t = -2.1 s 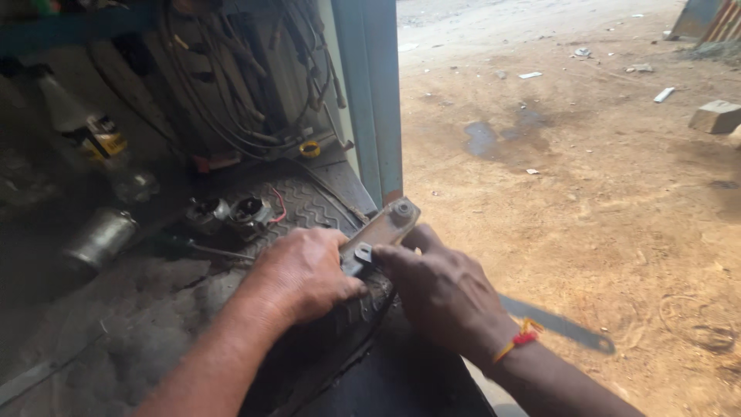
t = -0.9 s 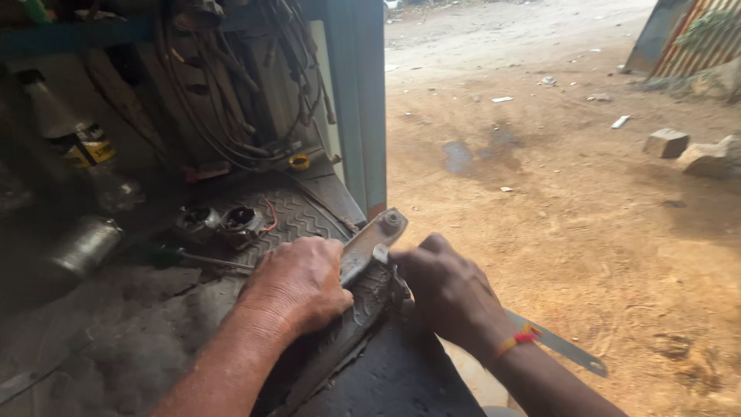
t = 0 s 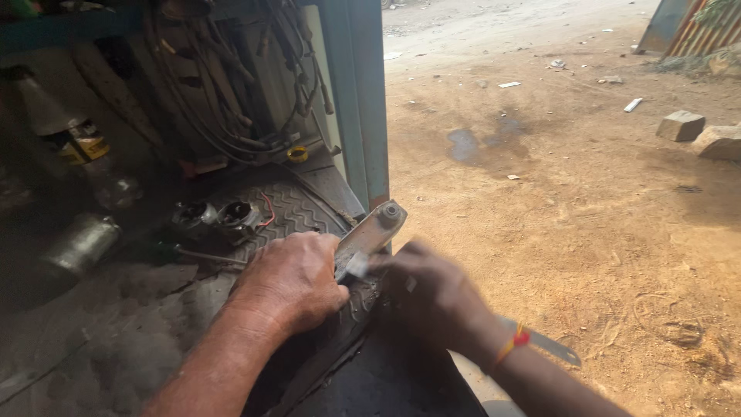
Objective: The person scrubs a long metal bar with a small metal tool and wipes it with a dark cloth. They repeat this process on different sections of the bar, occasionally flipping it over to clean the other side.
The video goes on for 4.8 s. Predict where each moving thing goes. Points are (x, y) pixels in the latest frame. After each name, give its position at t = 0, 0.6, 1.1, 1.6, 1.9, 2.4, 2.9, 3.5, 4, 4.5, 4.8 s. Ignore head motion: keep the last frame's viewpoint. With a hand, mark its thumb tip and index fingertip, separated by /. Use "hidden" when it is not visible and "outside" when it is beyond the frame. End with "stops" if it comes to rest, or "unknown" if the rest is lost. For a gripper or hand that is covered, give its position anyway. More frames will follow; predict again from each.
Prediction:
long metal linkage bar: (352, 248) (351, 248) (351, 254) (352, 244) (352, 242) (352, 243) (351, 243) (353, 246) (333, 274) (317, 277) (314, 278)
flat hacksaw blade: (507, 324) (530, 322) (529, 316) (525, 321) (523, 317) (500, 315) (369, 247) (543, 334) (532, 348) (533, 324) (511, 302)
left hand: (334, 285)/(327, 264) (330, 285)/(329, 262) (327, 286)/(329, 265) (332, 284)/(333, 262) (330, 282)/(332, 261) (327, 279)/(327, 259) (324, 279)/(328, 257) (330, 283)/(327, 260) (331, 327)/(334, 270) (328, 324)/(309, 272) (324, 325)/(311, 270)
right hand: (389, 278)/(376, 265) (384, 268)/(371, 255) (383, 263)/(376, 245) (385, 265)/(364, 246) (385, 269)/(367, 240) (389, 260)/(375, 252) (394, 260)/(384, 251) (406, 254)/(397, 247) (397, 314)/(380, 299) (411, 268)/(398, 261) (395, 263)/(382, 258)

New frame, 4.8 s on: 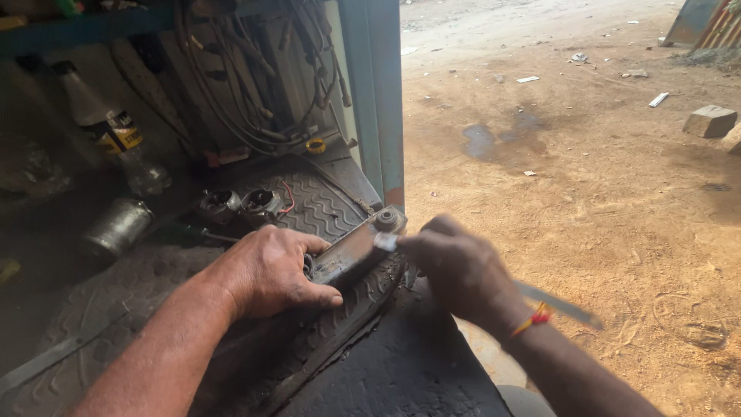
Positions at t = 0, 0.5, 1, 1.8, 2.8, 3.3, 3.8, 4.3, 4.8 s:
long metal linkage bar: (333, 263) (332, 258) (334, 258) (292, 304) (292, 302) (290, 301) (315, 258) (303, 278) (306, 278)
flat hacksaw blade: (526, 290) (524, 282) (512, 294) (523, 305) (483, 326) (469, 334) (459, 339) (471, 322) (474, 321)
short dark hose piece: (308, 264) (307, 257) (311, 257) (181, 371) (200, 363) (202, 360) (251, 319) (224, 346) (243, 344)
left hand: (343, 307)/(330, 257) (340, 300)/(328, 247) (339, 299)/(335, 257) (205, 415)/(198, 381) (224, 400)/(220, 375) (229, 394)/(226, 377) (274, 337)/(258, 320) (254, 377)/(257, 363) (256, 379)/(252, 375)
right hand: (411, 251)/(399, 246) (412, 251)/(399, 250) (397, 271)/(378, 265) (402, 253)/(381, 245) (357, 299)/(333, 300) (333, 323)/(314, 318) (323, 337)/(312, 321) (338, 300)/(327, 292) (341, 290)/(327, 281)

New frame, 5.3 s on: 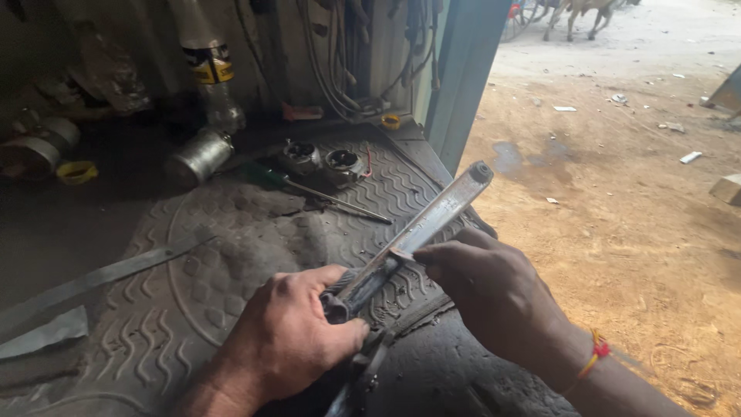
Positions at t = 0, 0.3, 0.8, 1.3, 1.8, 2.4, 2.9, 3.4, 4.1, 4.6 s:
flat hacksaw blade: (403, 255) (607, 350) (450, 205) (470, 179) (613, 309) (626, 299) (470, 190) (479, 183) (592, 269) (583, 269)
short dark hose piece: (338, 292) (333, 289) (322, 301) (318, 295) (325, 303) (327, 297) (320, 293) (324, 299) (328, 303) (326, 290)
left hand: (359, 323)/(347, 314) (350, 326)/(346, 312) (348, 331)/(350, 302) (343, 327)/(348, 296) (345, 337)/(348, 305) (352, 333)/(345, 321) (339, 326)/(339, 293) (344, 331)/(339, 301) (354, 331)/(359, 296) (353, 324)/(341, 309)
right hand: (425, 275)/(410, 260) (415, 282)/(403, 266) (471, 215)/(462, 208) (486, 195)/(477, 187) (471, 231)/(458, 217) (483, 211)/(468, 205) (495, 213)/(479, 198) (500, 191)/(491, 188) (473, 186)/(466, 189) (454, 203)/(443, 205)

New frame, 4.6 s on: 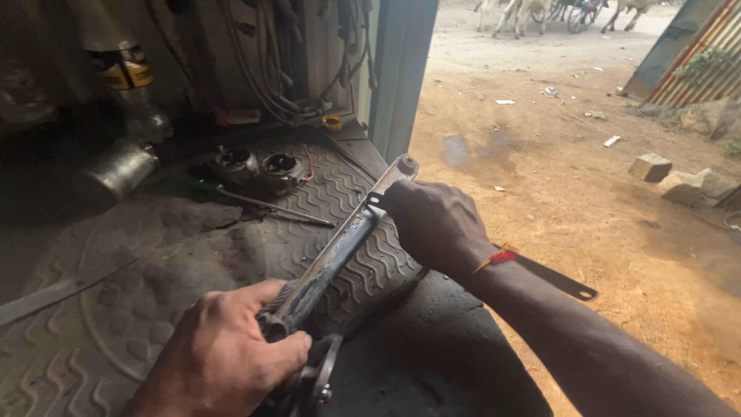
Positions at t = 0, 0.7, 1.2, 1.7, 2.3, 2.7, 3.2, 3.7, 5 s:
long metal linkage bar: (338, 251) (361, 245) (344, 264) (339, 258) (330, 267) (350, 253) (344, 255) (332, 263) (314, 249)
flat hacksaw blade: (523, 262) (488, 336) (506, 336) (503, 318) (506, 336) (481, 329) (484, 320) (469, 331) (482, 270)
short dark hose piece: (276, 309) (271, 305) (213, 117) (309, 246) (315, 243) (319, 240) (317, 238) (301, 235) hidden
left hand: (305, 342)/(294, 327) (308, 328)/(294, 308) (223, 138)/(209, 144) (337, 255)/(328, 247) (338, 249)/(329, 233) (340, 250)/(335, 238) (338, 248)/(330, 241) (333, 225)/(332, 250) (312, 240)/(330, 243)
right hand: (402, 209)/(391, 211) (350, 316)/(336, 295) (386, 257)/(375, 244) (391, 262)/(375, 249) (354, 300)/(333, 286) (348, 322)/(332, 309) (349, 301)/(334, 296) (327, 333)/(324, 318) (365, 244)/(360, 233)

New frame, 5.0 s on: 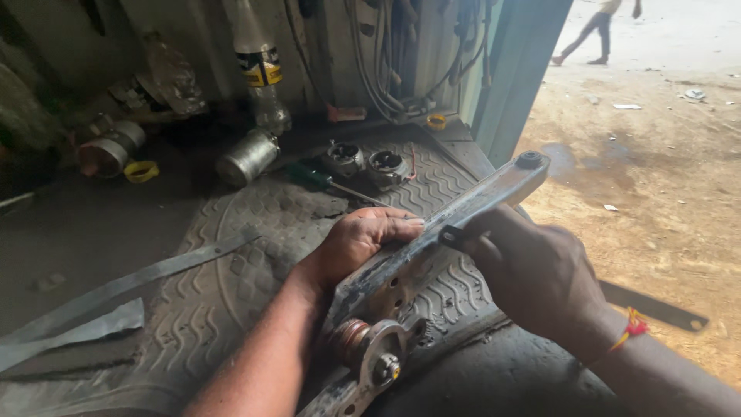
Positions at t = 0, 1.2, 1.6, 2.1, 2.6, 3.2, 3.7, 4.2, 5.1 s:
long metal linkage bar: (426, 243) (442, 254) (449, 262) (455, 261) (450, 264) (444, 263) (443, 266) (441, 266) (437, 265)
flat hacksaw blade: (611, 293) (634, 284) (674, 297) (685, 296) (620, 296) (601, 295) (619, 306) (647, 306) (662, 310)
left hand: (414, 233)/(430, 239) (433, 239)/(446, 245) (450, 237)/(453, 256) (452, 236)/(454, 254) (449, 235)/(453, 252) (448, 236)/(450, 254) stops
right hand: (471, 245)/(465, 233) (483, 247)/(478, 244) (513, 265)/(511, 268) (499, 274)/(499, 271) (469, 301)/(469, 301) (437, 303)/(437, 302) (474, 303)/(476, 308) (476, 297)/(480, 301) (482, 293)/(485, 296)

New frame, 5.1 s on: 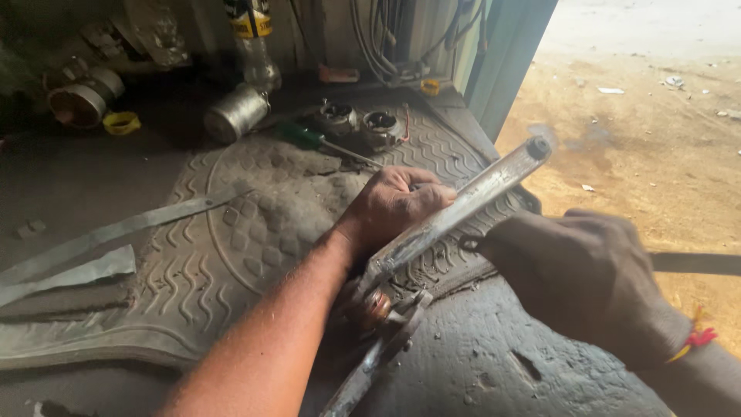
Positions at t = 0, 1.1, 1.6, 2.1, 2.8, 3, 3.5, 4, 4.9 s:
long metal linkage bar: (442, 220) (447, 221) (450, 221) (460, 213) (453, 219) (454, 220) (456, 219) (451, 222) (460, 220)
flat hacksaw blade: (660, 262) (576, 258) (594, 252) (592, 256) (673, 295) (636, 263) (598, 271) (615, 282) (515, 273)
short dark hose piece: (419, 186) (420, 190) (422, 188) (426, 186) (437, 192) (438, 193) (441, 194) stops
left hand: (446, 198)/(448, 215) (452, 193)/(451, 212) (454, 197)/(454, 213) (459, 192)/(454, 213) (447, 203)/(447, 199) stops
right hand: (484, 250)/(487, 253) (425, 282)/(424, 283) (422, 284)/(428, 277) (426, 260)/(425, 260) (518, 242)/(505, 225) (503, 274)/(494, 252) (443, 302)/(432, 265) (452, 273)/(443, 255) (463, 265)/(480, 249)

